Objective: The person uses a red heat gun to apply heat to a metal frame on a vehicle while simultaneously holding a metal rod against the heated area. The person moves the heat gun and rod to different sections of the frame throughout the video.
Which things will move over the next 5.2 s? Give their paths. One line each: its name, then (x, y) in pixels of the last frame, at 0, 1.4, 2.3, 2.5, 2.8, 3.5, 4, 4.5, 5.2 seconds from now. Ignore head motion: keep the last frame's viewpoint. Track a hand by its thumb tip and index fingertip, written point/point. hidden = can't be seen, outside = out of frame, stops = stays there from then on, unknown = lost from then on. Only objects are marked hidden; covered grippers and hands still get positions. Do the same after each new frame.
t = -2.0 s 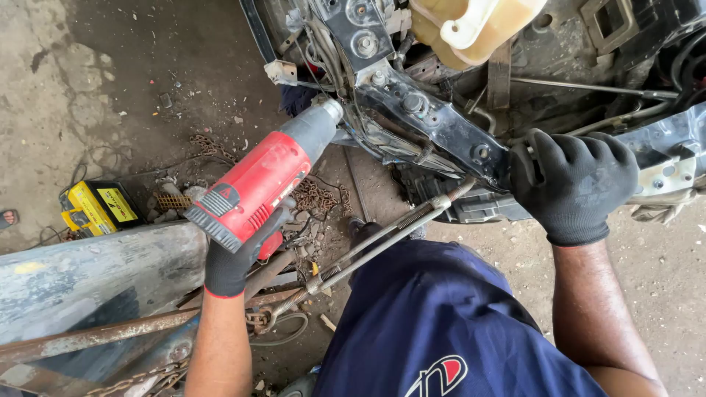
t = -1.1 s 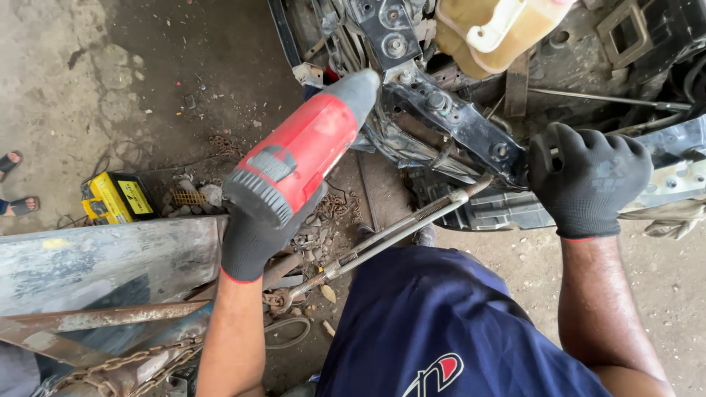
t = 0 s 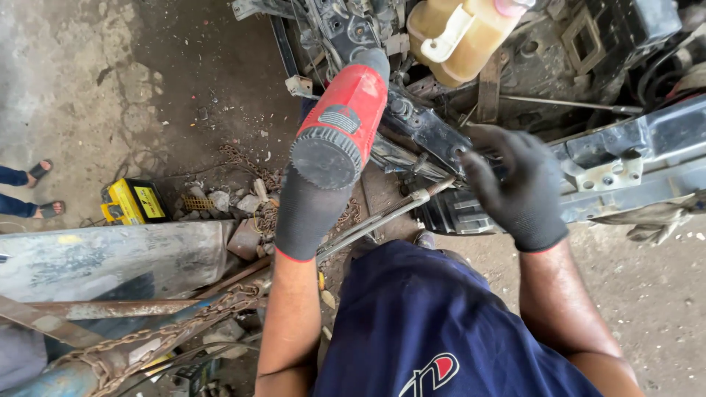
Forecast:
red heat gun: (346, 114) (503, 66) (507, 67) (518, 73) (531, 71) (498, 73) (539, 71) (513, 65) (513, 60)
left hand: (354, 167)/(353, 148) (317, 256)/(305, 219) (413, 220)/(421, 218) (376, 214)/(376, 211) (359, 243)/(354, 239) (299, 210)/(299, 207) (318, 218)/(317, 212) (322, 223)/(320, 223) (326, 226)/(324, 221)
right hand: (463, 156)/(478, 137) (483, 130)/(481, 119) (489, 134)/(495, 108) (514, 156)/(494, 131) (529, 145)/(512, 129) (503, 147)/(500, 147) (552, 164)/(540, 152) (528, 144)/(524, 139) (524, 131)/(516, 124)

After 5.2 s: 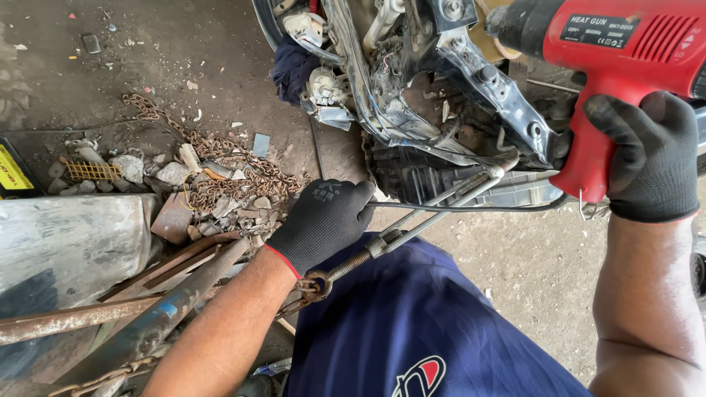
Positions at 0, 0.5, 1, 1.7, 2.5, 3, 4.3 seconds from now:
red heat gun: (612, 46) (601, 27) (614, 19) (619, 39) (578, 36) (567, 58) (572, 76)
left hand: (371, 203)/(363, 197) (376, 202)/(365, 201) (380, 203)/(370, 200) (381, 210)/(372, 204) (382, 212)/(372, 206) (383, 215)/(373, 211) (387, 220)/(372, 212)
right hand: (603, 119)/(595, 111) (598, 111)/(595, 101) (614, 113)/(607, 100) (613, 124)/(611, 115) (567, 110)/(567, 104) (543, 121)/(566, 89) (557, 137)/(568, 98)

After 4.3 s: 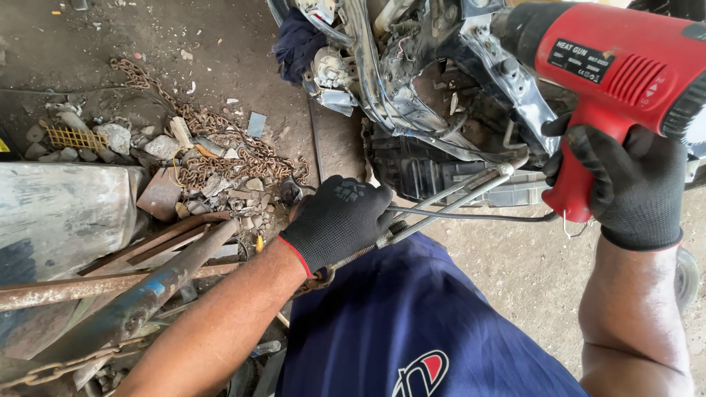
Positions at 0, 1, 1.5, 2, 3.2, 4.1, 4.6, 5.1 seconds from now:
red heat gun: (601, 72) (608, 68) (605, 71) (601, 67) (588, 86) (568, 94) (555, 80) (529, 85)
left hand: (394, 214)/(379, 205) (397, 211)/(377, 206) (395, 212)/(375, 207) (396, 213)/(376, 208) (386, 221)/(365, 215) (370, 239)/(365, 208) stops
right hand: (580, 136)/(595, 95) (583, 137)/(602, 106) (582, 142)/(602, 95) (580, 136)/(590, 96) (543, 150)/(542, 158) (522, 160)/(520, 140) (505, 147)/(507, 130) (483, 148)/(503, 119)

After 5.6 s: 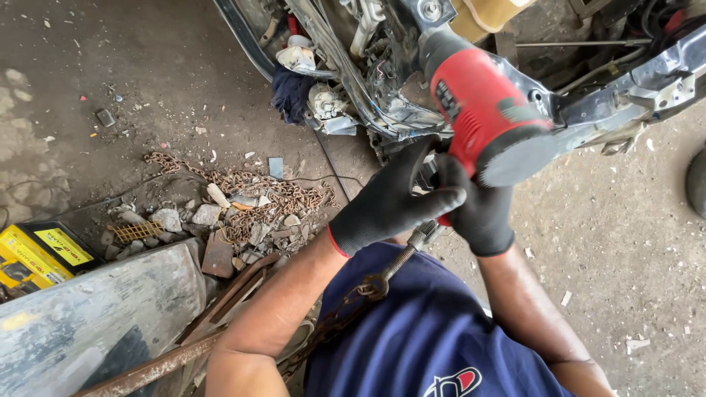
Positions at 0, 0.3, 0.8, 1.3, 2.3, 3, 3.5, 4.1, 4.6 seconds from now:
red heat gun: (477, 105) (427, 125) (407, 118) (380, 124) (375, 124) (371, 117) (364, 110) (341, 98) (337, 100)
left hand: (455, 197)/(443, 137) (446, 206)/(442, 155) (405, 176)/(404, 150) (390, 174)/(388, 158) (390, 174)/(393, 156) (385, 171)/(389, 147) (381, 165)/(382, 139) (362, 145)/(367, 124) (355, 147)/(362, 124)
right hand: (450, 162)/(457, 145) (420, 197)/(418, 177) (432, 211)/(444, 170) (445, 206)/(444, 188) (447, 207)/(444, 186) (440, 209)/(442, 186) (440, 212)/(441, 189) stops

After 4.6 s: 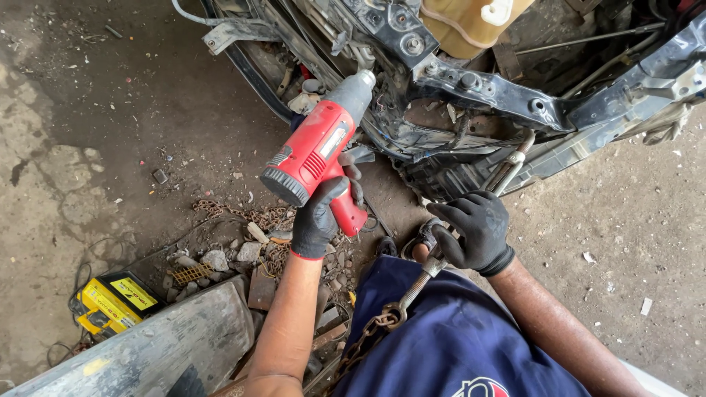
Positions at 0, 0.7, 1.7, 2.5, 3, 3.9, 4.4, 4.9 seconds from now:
red heat gun: (320, 143) (306, 138) (317, 135) (314, 132) (320, 133) (336, 135) (324, 130) (325, 133)
right hand: (435, 230)/(431, 208) (432, 229)/(430, 205) (432, 223)/(431, 201) stops

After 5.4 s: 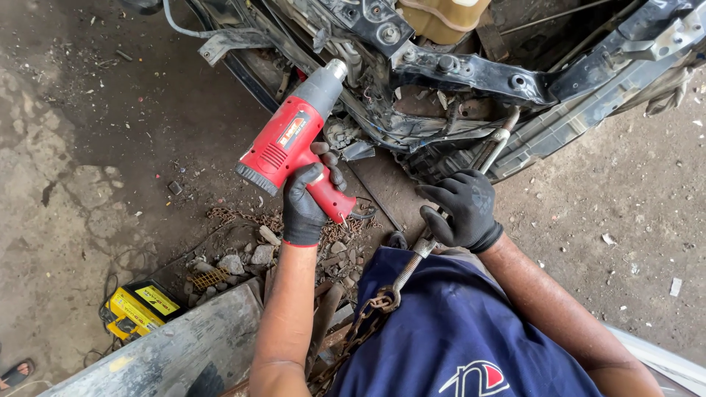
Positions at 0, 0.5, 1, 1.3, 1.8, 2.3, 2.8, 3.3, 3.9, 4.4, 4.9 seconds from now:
red heat gun: (289, 135) (289, 135) (290, 135) (296, 136) (303, 139) (309, 140) (310, 140) (296, 134) (311, 137) (290, 130) (294, 133)
left hand: (318, 169)/(322, 148) (318, 169)/(322, 149) (318, 170)/(322, 149) (322, 172)/(326, 149) (328, 176)/(333, 155) (332, 176)/(338, 157) (334, 177)/(339, 157) (322, 170)/(328, 148) (334, 174)/(340, 154) (316, 167)/(322, 145) (320, 170)/(325, 148)

